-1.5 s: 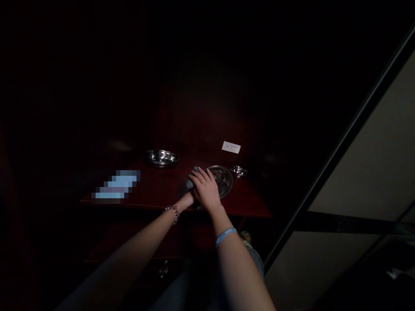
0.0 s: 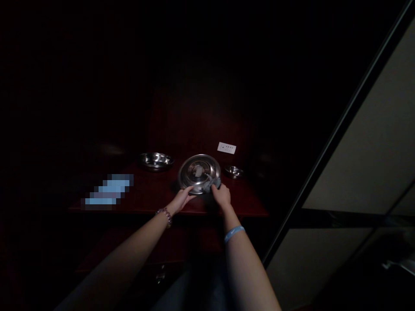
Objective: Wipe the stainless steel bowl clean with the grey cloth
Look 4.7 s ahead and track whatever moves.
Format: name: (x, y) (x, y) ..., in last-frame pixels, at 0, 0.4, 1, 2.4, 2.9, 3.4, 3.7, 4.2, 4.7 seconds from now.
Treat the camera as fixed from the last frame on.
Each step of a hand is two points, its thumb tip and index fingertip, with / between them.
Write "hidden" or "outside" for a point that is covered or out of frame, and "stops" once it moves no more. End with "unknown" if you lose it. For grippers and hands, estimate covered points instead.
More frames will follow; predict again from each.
large stainless steel bowl: (199, 174) (189, 169) (197, 172) (203, 177) (208, 174) (205, 173) (206, 173) (203, 172) (208, 182)
grey cloth: (212, 185) (195, 188) (200, 191) (187, 189) (189, 190) (192, 190) (194, 192) (193, 193) (189, 187)
left hand: (195, 186)/(196, 184) (194, 183)/(195, 183) (198, 185)/(197, 185) (181, 180)/(186, 179) (187, 180)/(188, 178) (194, 181)/(195, 182) (197, 183)/(197, 187) (194, 181)/(195, 183) (194, 182)/(191, 180)
right hand: (213, 185)/(215, 187) (194, 185)/(192, 186) unknown

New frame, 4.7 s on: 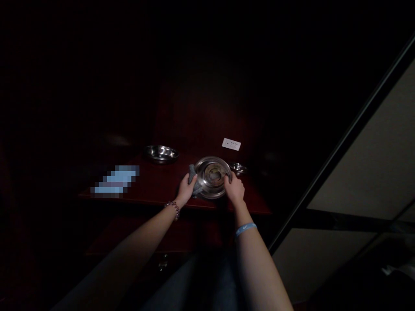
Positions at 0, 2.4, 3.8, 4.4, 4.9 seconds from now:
large stainless steel bowl: (212, 177) (201, 165) (209, 174) (209, 175) (213, 179)
grey cloth: (193, 181) (199, 187) (235, 176) (227, 178) (230, 181)
left hand: (198, 177)/(195, 174) (198, 177)/(196, 179) (202, 180)/(202, 180) (202, 181)/(203, 182) (204, 184)/(203, 183)
right hand: (226, 177)/(228, 175) (205, 175)/(207, 177) (237, 178)/(232, 178) (227, 176)/(225, 181) (227, 179)/(235, 180)

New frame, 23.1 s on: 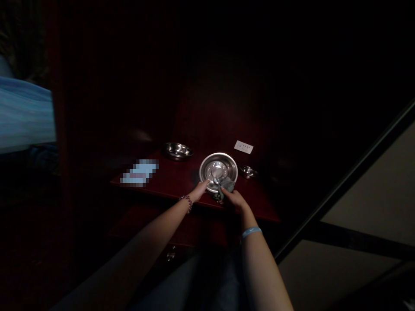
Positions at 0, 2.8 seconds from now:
grey cloth: (225, 187) (217, 182)
right hand: (221, 188)/(220, 195) (212, 181)/(209, 184)

